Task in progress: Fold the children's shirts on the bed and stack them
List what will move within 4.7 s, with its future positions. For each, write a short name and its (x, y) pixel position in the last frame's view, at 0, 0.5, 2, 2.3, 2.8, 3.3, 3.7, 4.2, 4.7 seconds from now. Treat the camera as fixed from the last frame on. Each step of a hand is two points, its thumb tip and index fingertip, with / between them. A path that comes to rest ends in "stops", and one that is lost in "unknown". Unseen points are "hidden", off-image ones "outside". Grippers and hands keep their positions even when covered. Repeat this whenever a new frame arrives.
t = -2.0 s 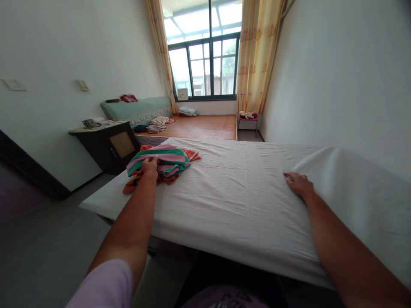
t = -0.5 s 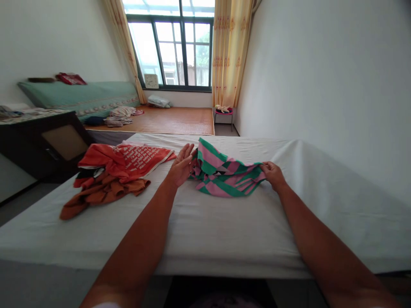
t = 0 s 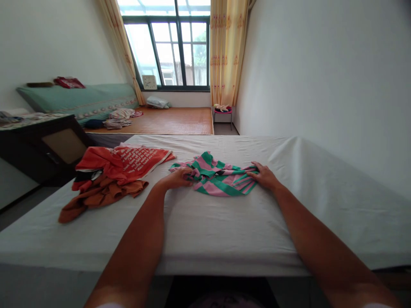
green and pink striped shirt: (217, 177) (220, 186) (217, 176) (219, 175) (221, 174) (221, 178) stops
left hand: (193, 183)/(194, 177) (183, 164)/(190, 170) (186, 166)/(185, 160) (180, 168)/(183, 163) (182, 166)/(182, 163) (176, 170)/(179, 164) (184, 181)/(191, 175) (163, 165)/(167, 166) (178, 157)/(178, 154)
right hand: (250, 171)/(250, 164) (265, 165)/(263, 161) (249, 162)/(251, 155) (261, 155)/(260, 150) (232, 210)/(232, 201) (244, 214)/(237, 214) (240, 220)/(234, 219) (241, 221)/(234, 221) (245, 200)/(239, 199)

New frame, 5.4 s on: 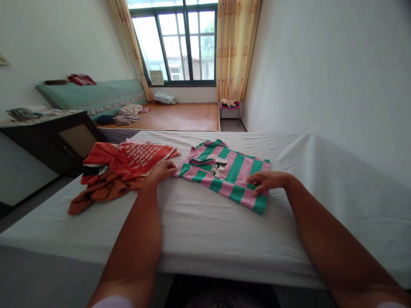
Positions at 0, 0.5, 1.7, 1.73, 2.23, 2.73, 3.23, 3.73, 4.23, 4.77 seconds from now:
green and pink striped shirt: (225, 175) (226, 175) (224, 177) (224, 176) (224, 173) (223, 162) (225, 162) (225, 163) (227, 172) (227, 172)
left hand: (178, 170)/(176, 171) (180, 161)/(179, 161) (185, 173)/(187, 174) (185, 169)/(187, 171) (190, 154)/(195, 152) (189, 157)/(187, 158) (187, 169)/(183, 167) (186, 172)/(183, 172) (192, 168)/(191, 168) (189, 154)/(187, 150)
right hand: (255, 197)/(252, 190) (255, 199)/(260, 188) (262, 164)/(264, 158) (262, 164)/(265, 157) (260, 152)/(257, 150) (252, 158)/(249, 156) (260, 171)/(266, 171) (263, 174)/(261, 172) (260, 174)/(260, 176) (258, 172)/(257, 174)

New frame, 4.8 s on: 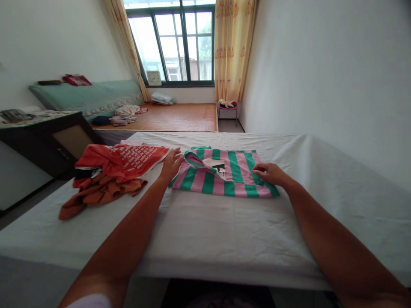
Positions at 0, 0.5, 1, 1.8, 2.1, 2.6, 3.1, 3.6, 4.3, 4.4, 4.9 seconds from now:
green and pink striped shirt: (223, 174) (225, 173) (225, 171) (226, 170) (220, 171) (220, 172) (224, 170) (225, 170) (215, 166) (214, 165) (225, 175)
left hand: (184, 156)/(183, 152) (185, 180)/(188, 170) (183, 177)/(186, 173) (186, 173)/(184, 174) (184, 168)/(185, 166) (189, 176)/(192, 172) (198, 180)/(199, 170) (196, 178)/(197, 169) (195, 176)/(197, 168) (190, 168)/(191, 161) (192, 168)/(187, 155)
right hand: (254, 173)/(254, 175) (263, 181)/(263, 179) (264, 172)/(264, 170) (205, 178)/(197, 171) (210, 159)/(209, 159) (212, 172)/(206, 174) (205, 186)/(200, 175) (237, 150)/(236, 148) (203, 133)/(203, 130) (198, 139)/(197, 137) (233, 151)/(233, 147)

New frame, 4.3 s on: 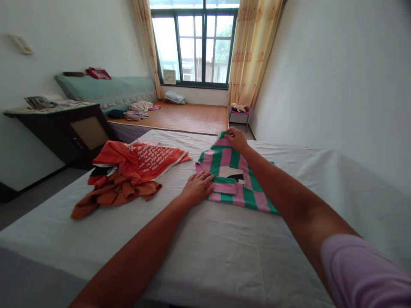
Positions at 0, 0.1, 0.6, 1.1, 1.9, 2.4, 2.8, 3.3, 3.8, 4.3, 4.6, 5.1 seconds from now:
green and pink striped shirt: (235, 176) (237, 176) (246, 188) (248, 183) (241, 186) (243, 185) (245, 186) (247, 190) (246, 188) stops
left hand: (213, 185)/(215, 176) (210, 176)/(210, 168) (212, 177)/(207, 162) (211, 171)/(209, 169) (199, 164)/(196, 165) (203, 164)/(199, 168) (204, 181)/(213, 179) (213, 187)/(215, 184) (205, 193)/(206, 192) (210, 177)/(213, 176) (207, 171)/(211, 174) (207, 169)/(210, 163)
right hand: (225, 139)/(224, 136) (221, 146)/(219, 143) (255, 161)/(255, 157) (282, 160)/(278, 158) (279, 173)/(280, 175) (283, 172)/(285, 172) (286, 173)/(283, 167) (244, 185)/(241, 182) (234, 193)/(226, 193) (218, 199)/(213, 196) (230, 175)/(228, 178) (236, 175)/(233, 168)

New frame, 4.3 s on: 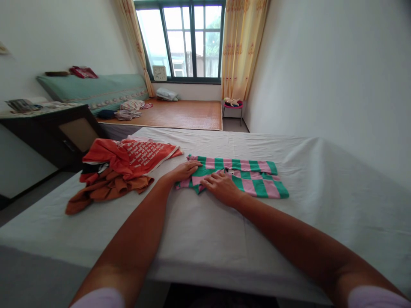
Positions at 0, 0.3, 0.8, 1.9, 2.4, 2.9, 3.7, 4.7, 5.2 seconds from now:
green and pink striped shirt: (234, 177) (232, 176) (232, 176) (232, 176) (230, 176) (234, 175) (228, 176) (205, 173) (206, 173)
left hand: (199, 169)/(203, 168) (196, 163)/(201, 166) (196, 162)/(199, 155) (203, 168)/(202, 161) (194, 162)/(192, 158) (200, 163)/(191, 163) (193, 164)/(193, 159) (191, 163)/(191, 160) (193, 167)/(199, 162)
right hand: (207, 188)/(202, 185) (217, 165)/(216, 168) (224, 165)/(221, 159) (227, 172)/(230, 164) (268, 170)/(267, 164) (282, 168)/(280, 164) (265, 170)/(271, 161) (214, 148)/(211, 150) (214, 169)/(210, 166)

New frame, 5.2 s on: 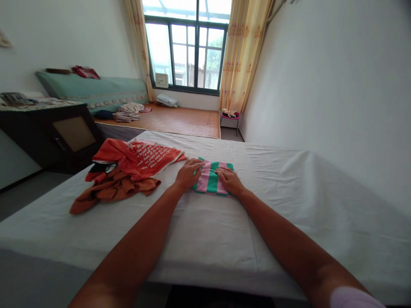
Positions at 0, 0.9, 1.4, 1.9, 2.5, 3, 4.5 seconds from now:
green and pink striped shirt: (212, 177) (219, 177) (309, 155) (329, 185) stops
red-orange shirt with white lettering: (136, 157) (136, 157) (136, 157) (136, 157) (136, 157) hidden (228, 166)
left hand: (200, 171)/(206, 166) (203, 173)/(204, 168) (201, 174)/(201, 171) (201, 177)/(202, 171) (171, 165)/(170, 159) unknown
right hand: (220, 173)/(215, 170) (227, 167)/(228, 164) (320, 154)/(319, 149) (350, 188)/(358, 183) (267, 180)/(262, 172) (234, 183)/(227, 181) (275, 159)/(272, 160)

